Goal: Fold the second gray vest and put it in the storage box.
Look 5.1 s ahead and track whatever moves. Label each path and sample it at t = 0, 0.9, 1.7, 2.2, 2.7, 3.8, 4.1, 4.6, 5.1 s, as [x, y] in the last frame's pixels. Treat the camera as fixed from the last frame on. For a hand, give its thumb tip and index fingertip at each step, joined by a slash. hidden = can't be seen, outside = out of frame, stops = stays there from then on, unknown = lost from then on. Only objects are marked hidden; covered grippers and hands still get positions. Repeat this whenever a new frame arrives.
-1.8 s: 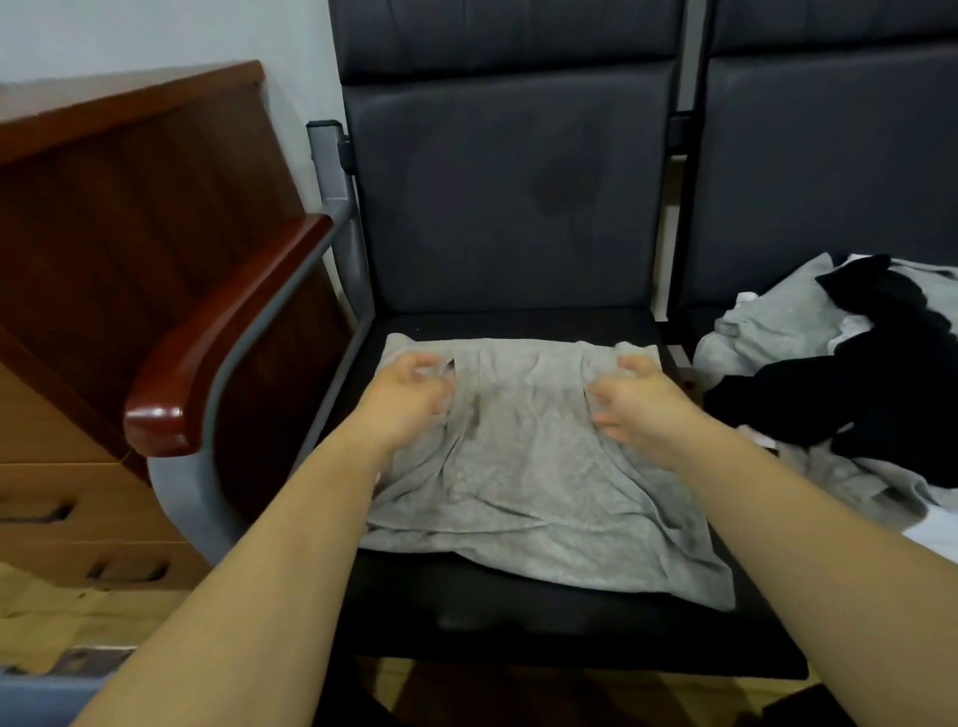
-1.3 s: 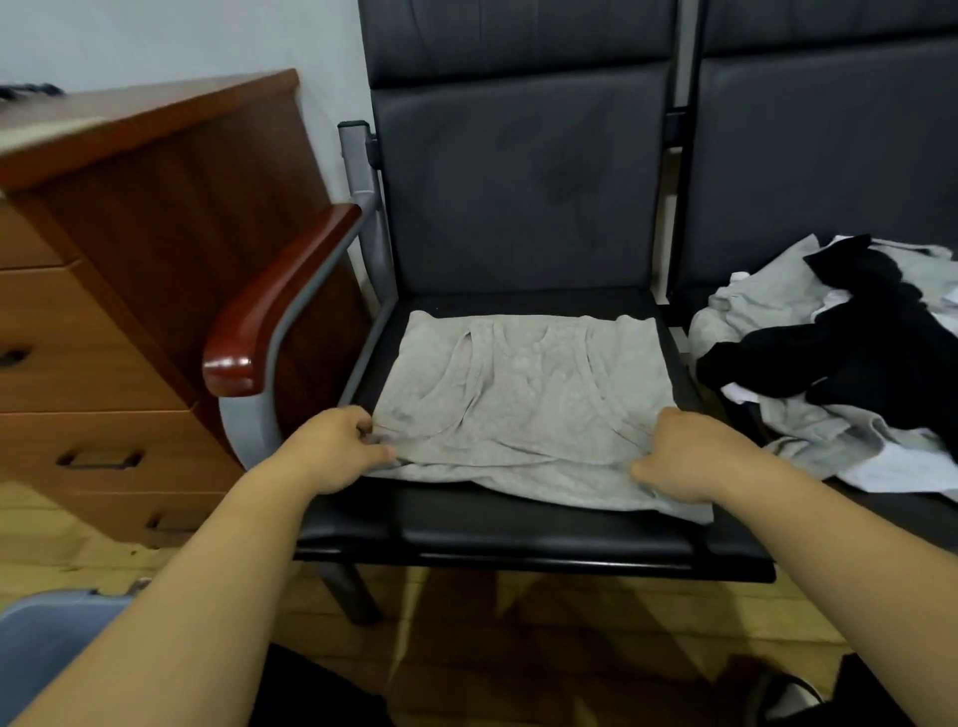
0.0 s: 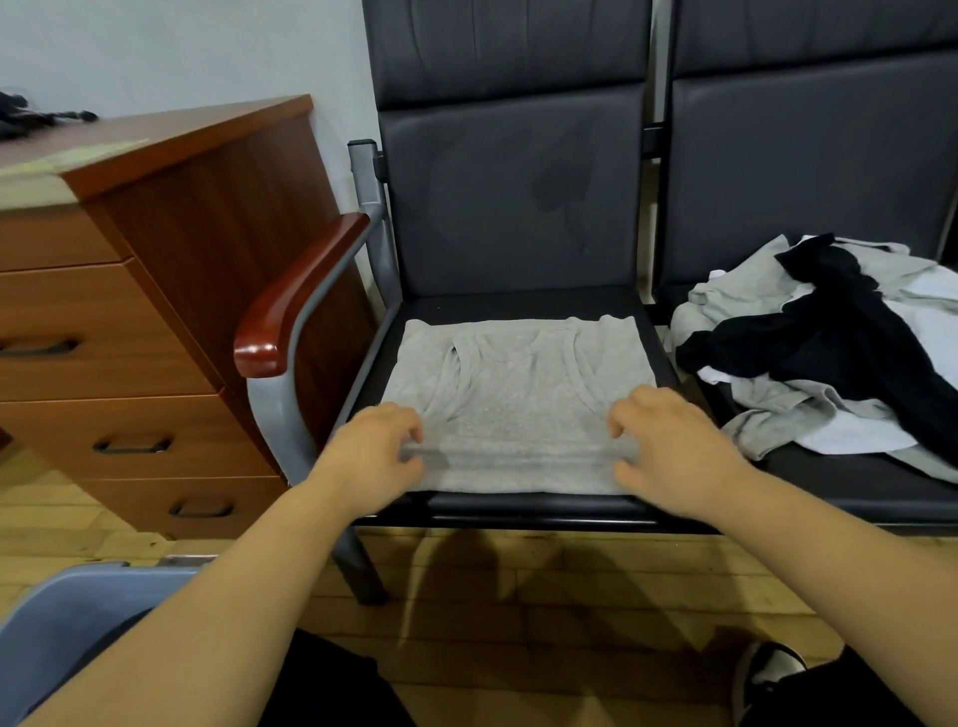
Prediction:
gray vest: [519, 408] [516, 409] [514, 397] [517, 404] [518, 392] [518, 388] [537, 406] [543, 405] [544, 399]
left hand: [419, 459]/[422, 439] [373, 391]/[379, 397] [461, 443]/[456, 411] [386, 427]/[395, 429] [385, 357]/[388, 353] [501, 394]/[485, 375] [524, 402]/[510, 384] [548, 469]/[525, 425] [544, 490]/[559, 478]
right hand: [616, 458]/[614, 436] [652, 381]/[651, 389] [598, 445]/[578, 408] [633, 409]/[649, 422] [633, 361]/[626, 363] [596, 392]/[598, 384] [583, 441]/[597, 460] [584, 497]/[577, 469] [590, 505]/[583, 478]

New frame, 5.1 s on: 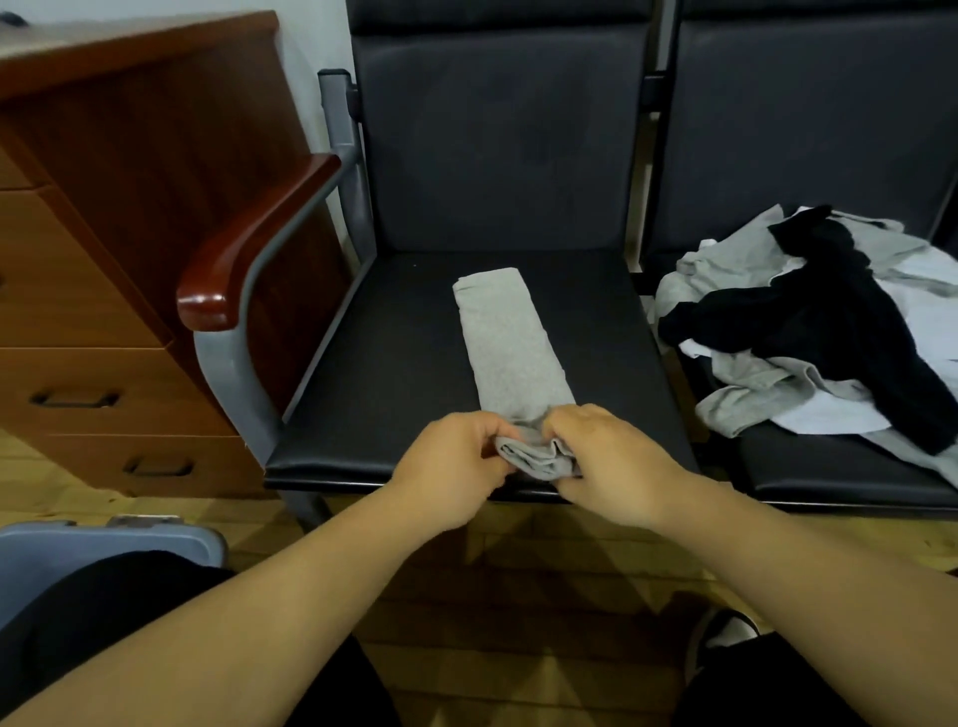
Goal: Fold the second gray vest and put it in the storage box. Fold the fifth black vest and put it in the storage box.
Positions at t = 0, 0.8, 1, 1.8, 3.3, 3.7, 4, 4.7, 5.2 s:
gray vest: [516, 367] [528, 366] [528, 365] [537, 375] outside [21, 667] [21, 667] hidden hidden
left hand: [512, 463]/[528, 451] [489, 287]/[490, 291] [496, 288]/[496, 293] [522, 370]/[499, 379] outside [1, 696]/outside [41, 583]/outside [481, 359]/[464, 305] [732, 320]/[717, 281]
right hand: [558, 478]/[552, 451] [550, 318]/[543, 308] [544, 312]/[544, 310] [522, 342]/[553, 336] [52, 629]/[79, 601] [69, 621]/[90, 586] [65, 575]/[64, 523] [555, 374]/[554, 322] [802, 322]/[811, 295]

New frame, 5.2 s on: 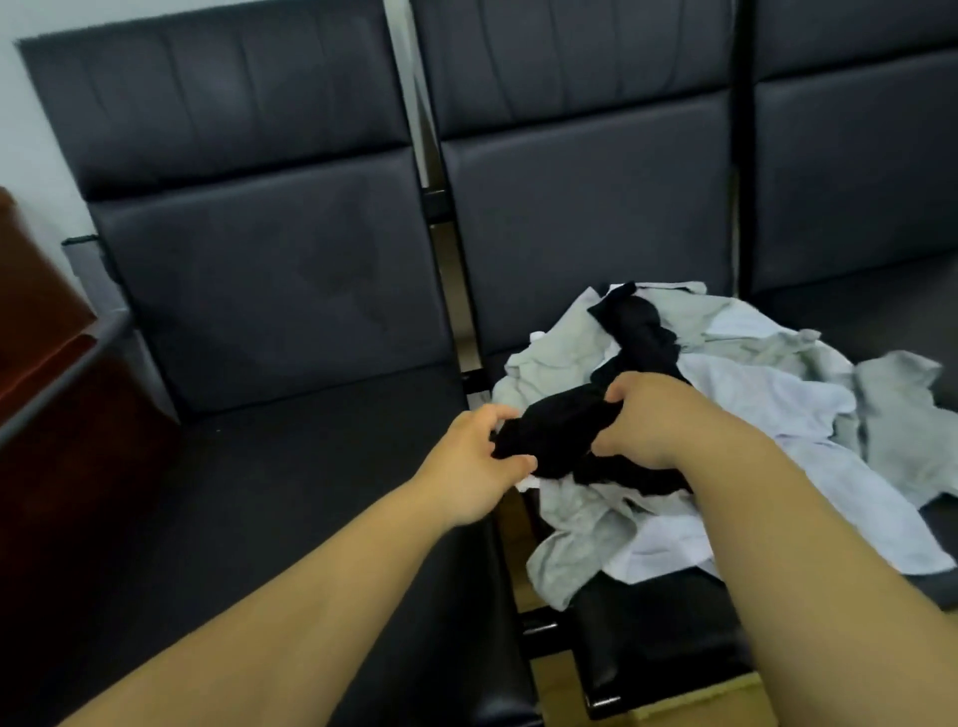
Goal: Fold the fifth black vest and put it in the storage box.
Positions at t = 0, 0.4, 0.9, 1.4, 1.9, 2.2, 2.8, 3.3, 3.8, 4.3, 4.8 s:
black vest: [602, 408] [632, 406] [570, 399] [391, 432] [239, 605] [262, 566] [186, 595] [243, 617] [233, 626] [233, 630] [199, 599]
left hand: [534, 458]/[517, 408] [557, 391]/[557, 401] [466, 321]/[484, 320] [214, 339]/[254, 346] [58, 577]/[89, 533] [14, 616]/[64, 537] outside [138, 589]/[146, 599] [82, 568]/[69, 571] [6, 577]/[23, 548] [4, 580]/[18, 547]
right hand: [601, 449]/[611, 407] [668, 443]/[684, 441] [646, 407]/[659, 416] [438, 329]/[420, 324] [279, 522]/[302, 472] [146, 702]/[168, 643] [255, 494]/[239, 486] [265, 485]/[245, 488] [277, 486]/[264, 466] [272, 509]/[265, 455] [261, 537]/[279, 473]

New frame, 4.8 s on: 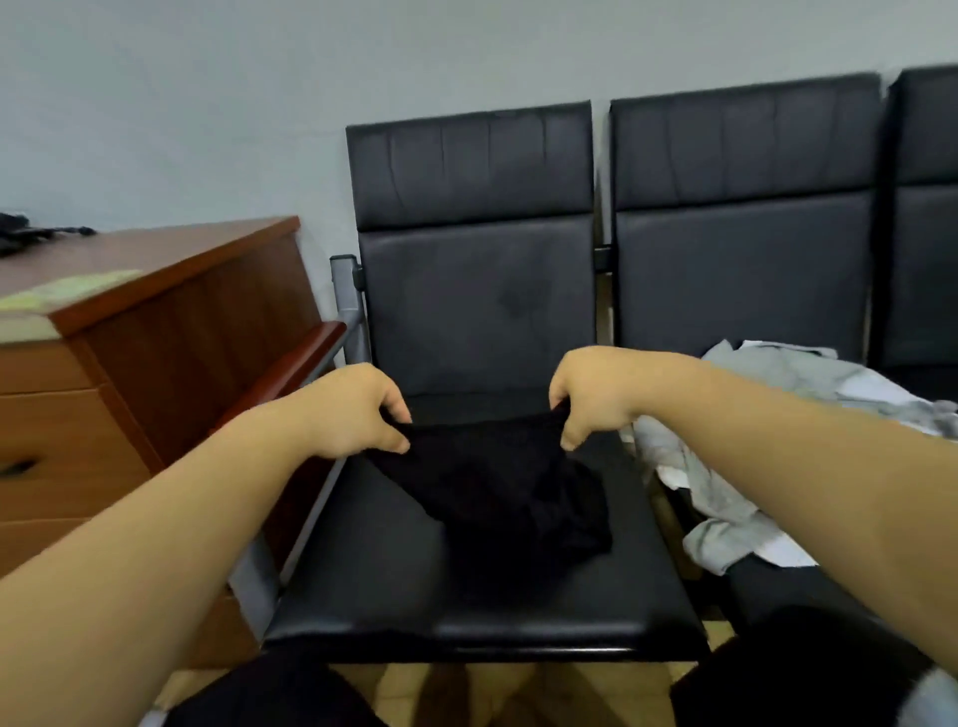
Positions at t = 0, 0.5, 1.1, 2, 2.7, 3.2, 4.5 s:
black vest: [509, 483] [546, 379] [535, 383] [457, 387] [468, 386] [491, 408] [461, 349]
left hand: [406, 447]/[409, 431] [385, 158]/[406, 153] [448, 116]/[456, 165] [430, 140]/[437, 163] [437, 155]/[441, 175] [404, 264]/[407, 249] [353, 267]/[354, 256]
right hand: [558, 449]/[553, 418] [623, 177]/[612, 167] [599, 216]/[603, 193] [582, 153]/[567, 185] [535, 145]/[534, 145] [557, 205]/[554, 200] [512, 236]/[543, 244]

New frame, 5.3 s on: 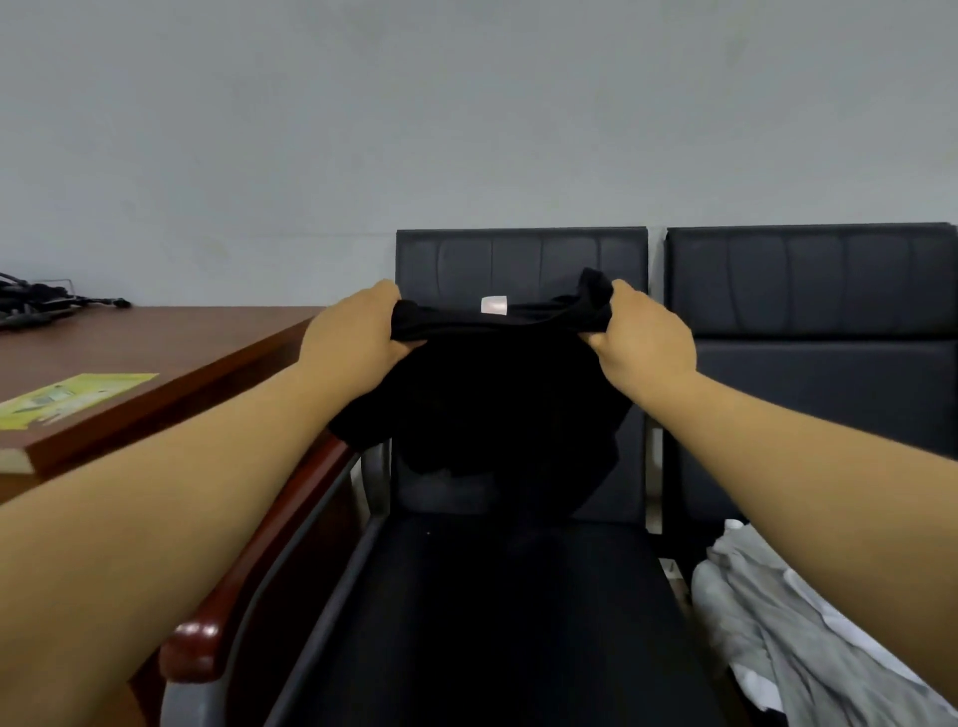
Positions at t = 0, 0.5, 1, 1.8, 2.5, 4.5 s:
black vest: [497, 397] [531, 642] outside outside outside outside
left hand: [421, 336]/[388, 320] outside outside outside [373, 671]/[381, 629] outside
right hand: [578, 321]/[608, 319] outside outside outside [415, 544]/[421, 540] outside/[459, 702]

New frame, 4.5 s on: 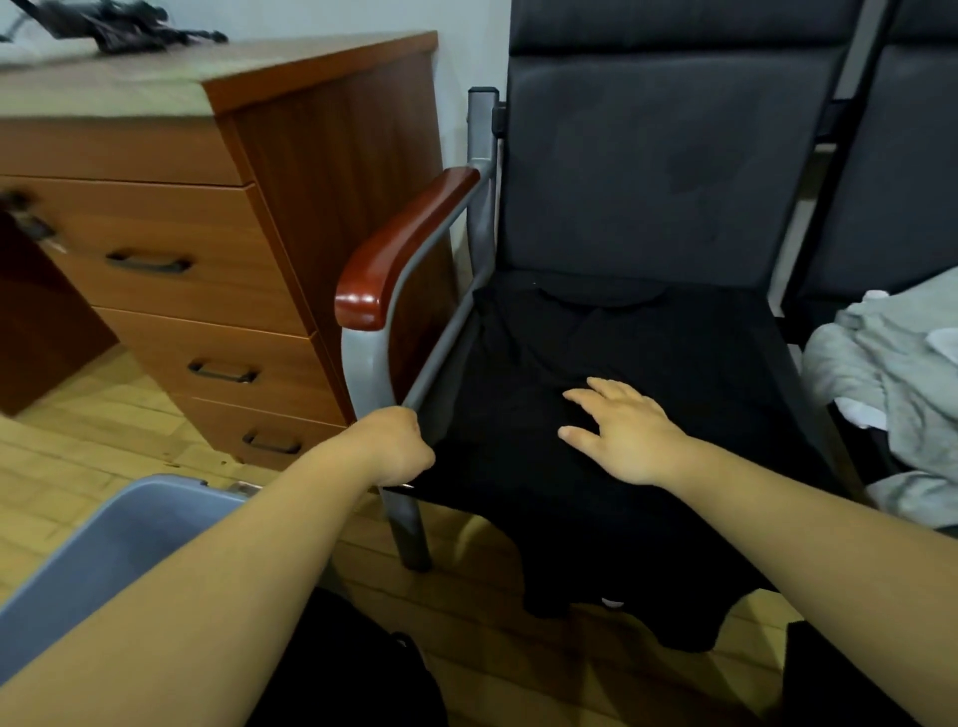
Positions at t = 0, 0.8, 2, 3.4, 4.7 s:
black vest: [606, 450] [600, 435] [612, 408] [623, 435] [635, 379]
left hand: [420, 455]/[412, 454] [525, 301]/[515, 284] [564, 305]/[536, 276] [552, 553]/[490, 530] [550, 333]/[569, 359]
right hand: [562, 426]/[569, 387] [684, 307]/[691, 290] [675, 328]/[694, 304] [646, 586]/[667, 568] [734, 343]/[676, 377]

